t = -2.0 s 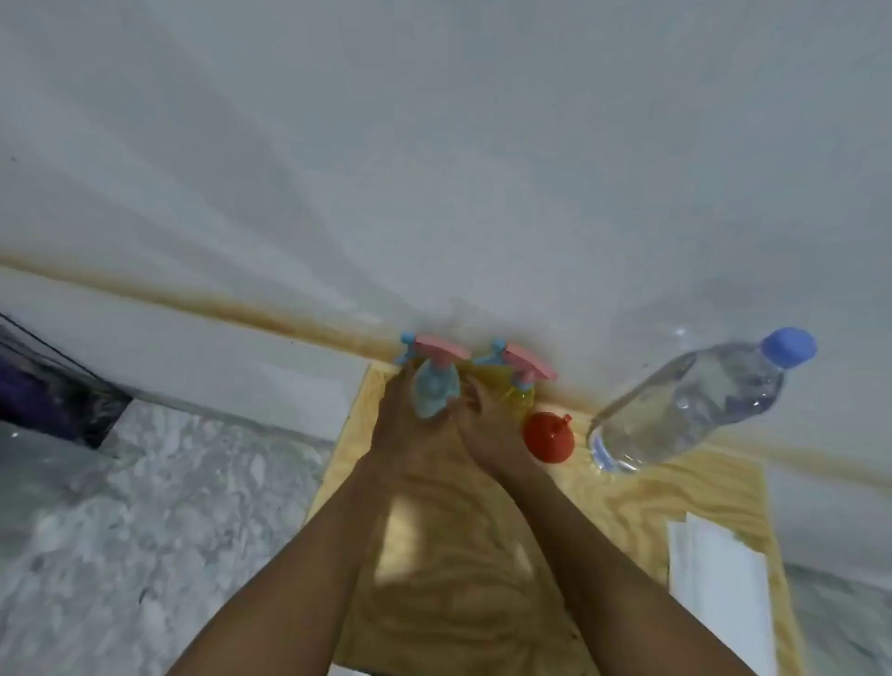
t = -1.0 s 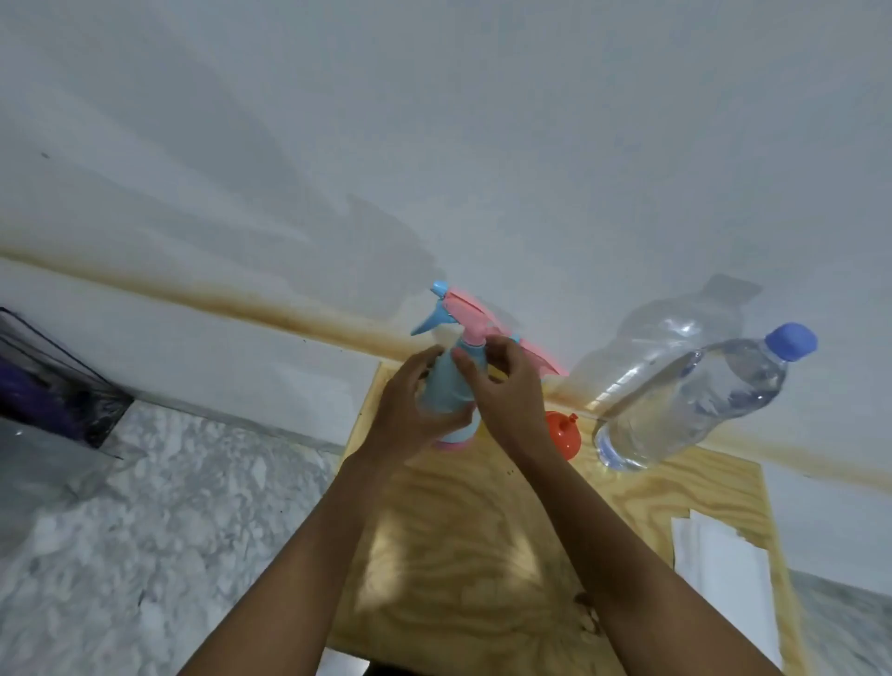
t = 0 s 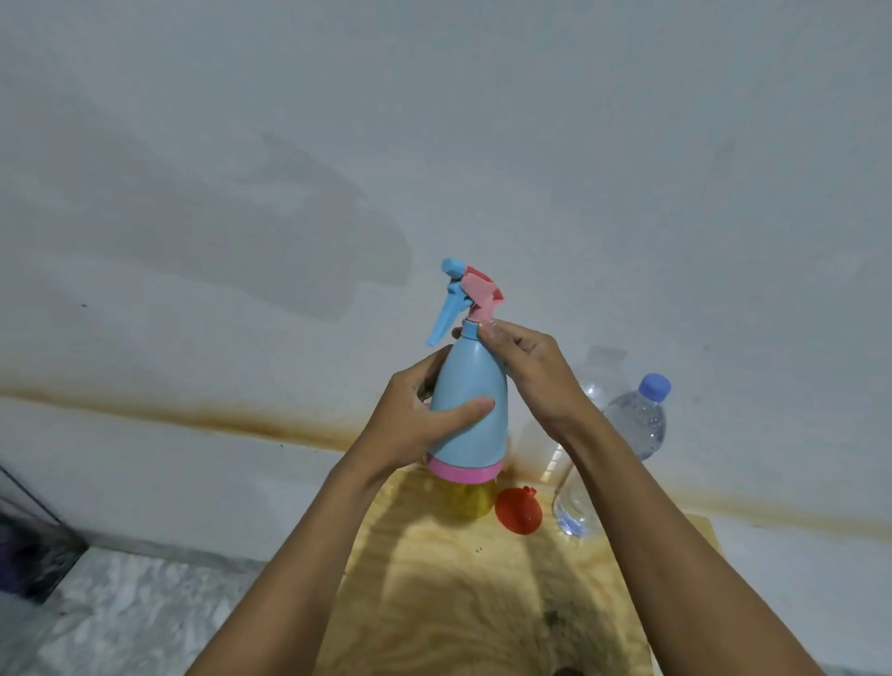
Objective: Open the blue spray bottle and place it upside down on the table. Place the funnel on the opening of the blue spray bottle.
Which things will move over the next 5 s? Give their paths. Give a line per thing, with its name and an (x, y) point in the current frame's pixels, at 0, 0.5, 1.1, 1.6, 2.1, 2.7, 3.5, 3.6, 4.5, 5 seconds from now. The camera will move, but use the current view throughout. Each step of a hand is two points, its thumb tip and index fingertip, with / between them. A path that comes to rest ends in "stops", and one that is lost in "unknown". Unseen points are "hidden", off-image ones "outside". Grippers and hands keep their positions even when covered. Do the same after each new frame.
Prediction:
light blue spray bottle body: (470, 407) (469, 406) (466, 405) (462, 407) (461, 415) (461, 438) (479, 543) (482, 562) (482, 596) (484, 596)
pink and blue spray nozzle with tube: (475, 291) (493, 292) (487, 295) (463, 297) (469, 317) (536, 301) (559, 463) (550, 501) (516, 559) (514, 565)
left hand: (488, 401)/(472, 352) (498, 398)/(462, 335) (499, 401)/(457, 338) (494, 406)/(450, 344) (494, 418)/(446, 355) (489, 439)/(447, 379) (509, 564)/(476, 511) (510, 585)/(476, 529) (510, 609)/(484, 560) (512, 610)/(485, 565)
right hand: (480, 324)/(459, 335) (473, 327)/(475, 332) (473, 328)/(478, 331) (465, 336)/(489, 321) (461, 348)/(479, 336) (504, 323)/(498, 340) (552, 485)/(552, 486) (547, 521)/(546, 517) (518, 570)/(537, 573) (532, 525)/(543, 515)

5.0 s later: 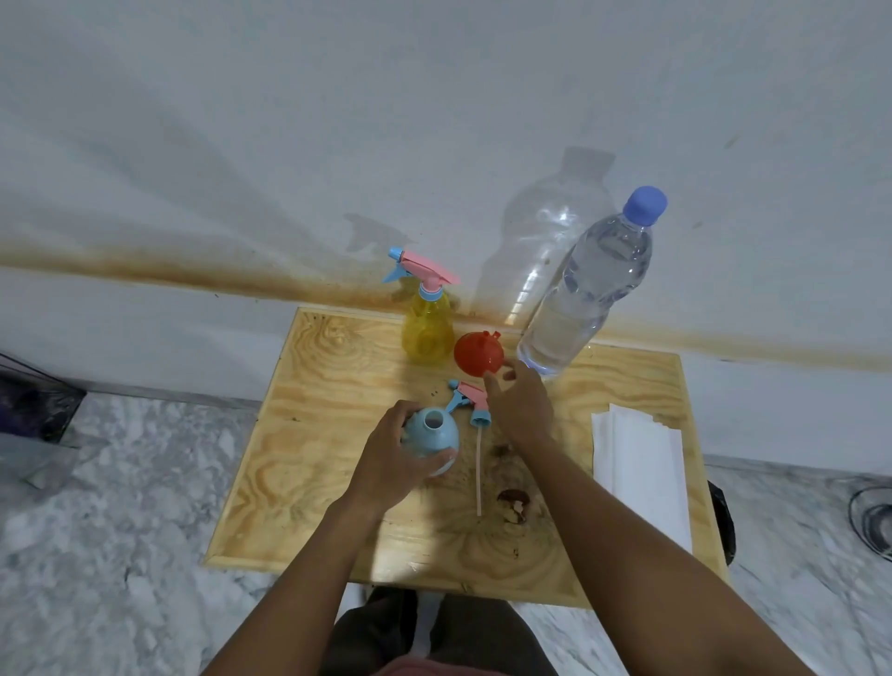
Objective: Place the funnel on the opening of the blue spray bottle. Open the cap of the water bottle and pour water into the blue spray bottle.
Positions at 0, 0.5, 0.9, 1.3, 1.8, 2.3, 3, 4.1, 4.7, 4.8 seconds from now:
red funnel: (478, 353) (472, 351) (480, 352) (483, 381) (443, 402) (435, 413) stops
clear plastic water bottle: (585, 293) (585, 293) (585, 293) (585, 293) (585, 293) (585, 293) (585, 293) (595, 295) (614, 394) (615, 402)
blue bottle cap: (644, 205) (644, 205) (644, 205) (644, 205) (644, 205) (644, 205) (644, 205) (648, 212) (683, 320) (684, 331)
left hand: (455, 453)/(430, 412) (455, 456)/(430, 417) (455, 455)/(430, 408) (446, 431)/(416, 369) (409, 389)/(417, 393) (404, 406)/(398, 440) (408, 400)/(390, 380) (654, 283)/(619, 239) (673, 398)/(626, 337) (680, 408)/(635, 350)
right hand: (487, 371)/(502, 360) (481, 341)/(485, 333) (497, 338)/(502, 333) (513, 348)/(512, 346) (482, 362)/(467, 369) (468, 391)/(460, 396) (472, 379)/(470, 394) (632, 222)/(643, 212) (669, 333)/(681, 310) (669, 344)/(683, 322)

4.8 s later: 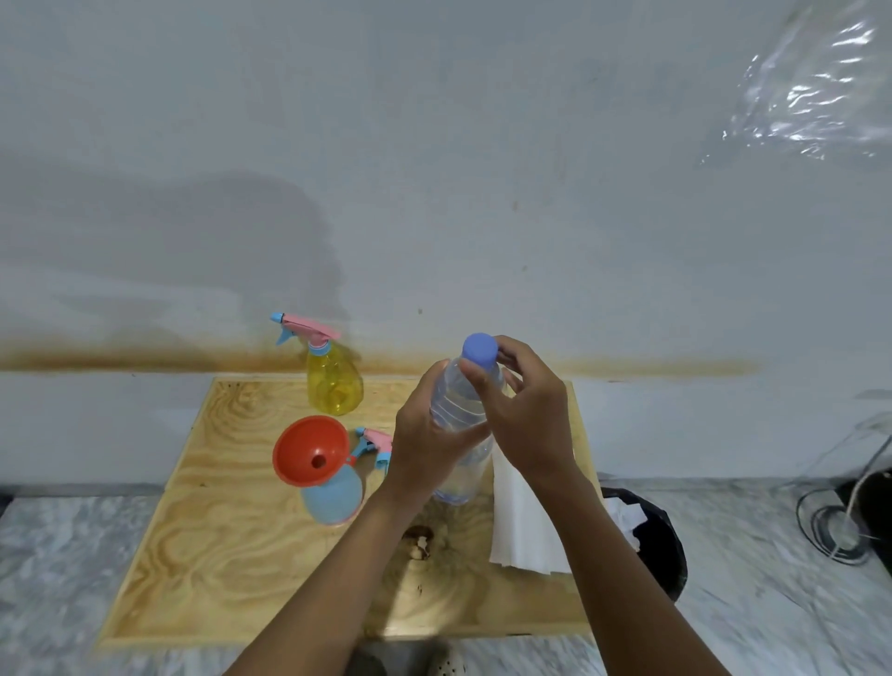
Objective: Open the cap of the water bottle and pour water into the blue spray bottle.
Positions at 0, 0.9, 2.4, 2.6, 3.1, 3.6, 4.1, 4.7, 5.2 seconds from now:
blue bottle cap: (479, 350) (486, 362) (489, 362) (488, 364) (489, 365) (527, 356) (512, 519) (480, 545) (480, 548)
right hand: (464, 362)/(484, 343) (472, 366)/(478, 349) (470, 367)/(489, 354) (481, 375)/(469, 333) (472, 374)/(479, 340) (521, 359)/(517, 328) (502, 523)/(513, 499) (472, 540)/(490, 519) (467, 446)/(514, 390)

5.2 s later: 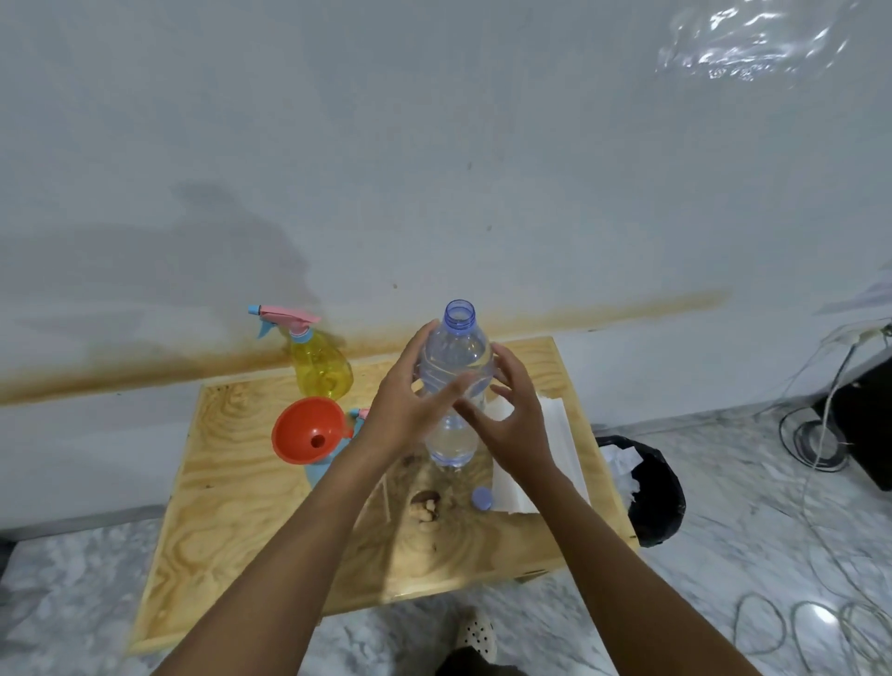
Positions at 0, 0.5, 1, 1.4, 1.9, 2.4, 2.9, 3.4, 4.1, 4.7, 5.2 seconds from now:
light blue spray bottle body: (321, 468) (321, 468) (321, 468) (321, 468) (308, 485) (300, 491) stops
clear plastic water bottle: (454, 387) (456, 382) (452, 375) (447, 401) (438, 481) (444, 517) stops
left hand: (477, 373)/(444, 323) (465, 374)/(443, 321) (453, 346)/(420, 303) (343, 389)/(306, 341) (335, 454)/(290, 407) (334, 455)/(290, 411) (337, 454)/(298, 410) stops
right hand: (455, 397)/(493, 341) (430, 391)/(473, 328) (427, 359)/(455, 302) (419, 358)/(423, 294) (389, 420)/(381, 369) (366, 452)/(362, 417) (364, 462)/(356, 430) (361, 459)/(353, 430) (361, 454)/(351, 429) (364, 453)/(354, 432) (355, 453)/(346, 428)

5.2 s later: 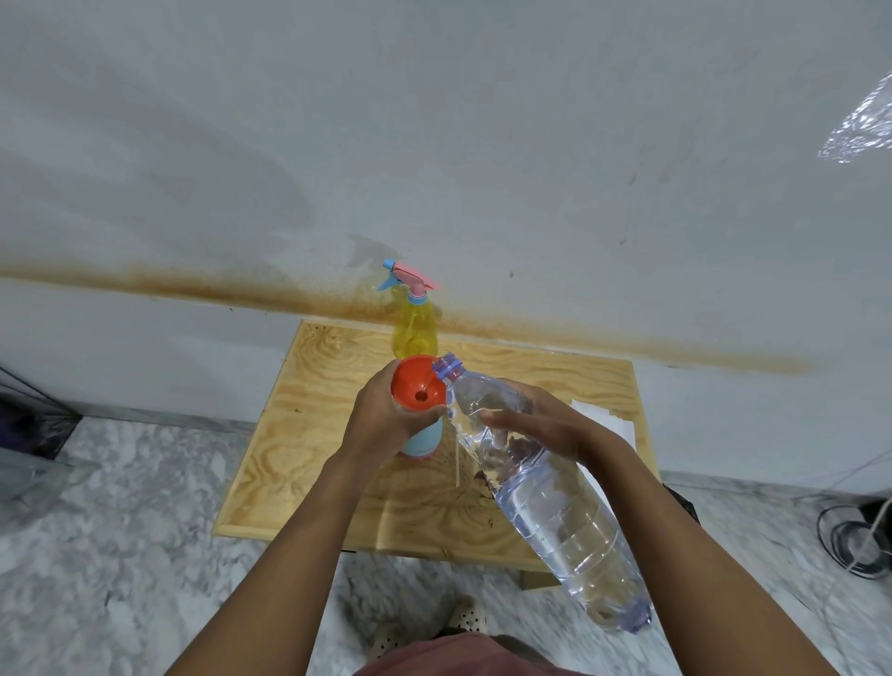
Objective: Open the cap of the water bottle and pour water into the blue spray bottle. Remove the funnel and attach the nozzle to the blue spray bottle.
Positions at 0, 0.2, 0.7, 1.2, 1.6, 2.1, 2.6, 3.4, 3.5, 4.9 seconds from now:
light blue spray bottle body: (421, 436) (421, 436) (421, 434) (423, 434) (432, 429) (432, 428) (428, 430) (423, 427) (422, 425) (418, 418)
red funnel: (420, 385) (419, 385) (422, 384) (423, 385) (425, 382) (426, 382) (424, 384) (430, 381) (432, 381) (489, 447)
clear plastic water bottle: (542, 495) (540, 492) (516, 464) (537, 388) (542, 359) (546, 352) (548, 345) stops
left hand: (444, 410)/(420, 364) (446, 410)/(421, 363) (451, 407)/(419, 364) (449, 407)/(416, 362) (447, 408)/(417, 361) (450, 409)/(416, 360) (449, 408)/(394, 352) (432, 414)/(415, 396) (433, 415)/(419, 397) (429, 420)/(415, 402)
right hand: (481, 413)/(467, 390) (481, 413)/(470, 388) (479, 410)/(475, 364) (533, 353)/(570, 310) (538, 327)/(581, 301) (532, 332)/(589, 308) (448, 377)/(457, 383) (462, 383)/(456, 393) (462, 380)/(455, 392) (499, 475)/(495, 478)

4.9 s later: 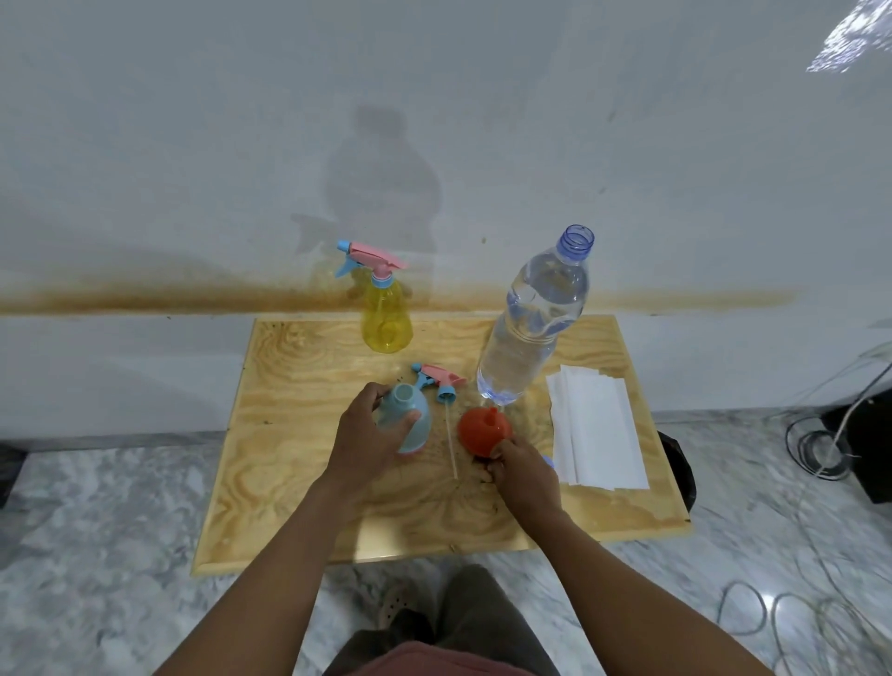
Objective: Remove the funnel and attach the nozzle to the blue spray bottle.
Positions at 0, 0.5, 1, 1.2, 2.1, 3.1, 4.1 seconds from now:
light blue spray bottle body: (404, 418) (404, 417) (402, 413) (405, 415) (388, 407) (373, 388) (379, 378)
pink and blue spray nozzle with tube: (439, 378) (439, 378) (437, 377) (439, 376) (454, 228) (376, 284) (373, 258)
left hand: (416, 415)/(398, 397) (418, 422)/(394, 388) (424, 428)/(392, 386) (431, 435)/(394, 389) (411, 427)/(381, 373) (406, 390)/(368, 333) (410, 375)/(375, 305)
right hand: (497, 458)/(494, 462) (456, 415)/(455, 409) (441, 394)/(457, 387) (442, 397)/(452, 399) (442, 267)/(454, 253) (371, 322)/(381, 300) (388, 303)/(381, 285)

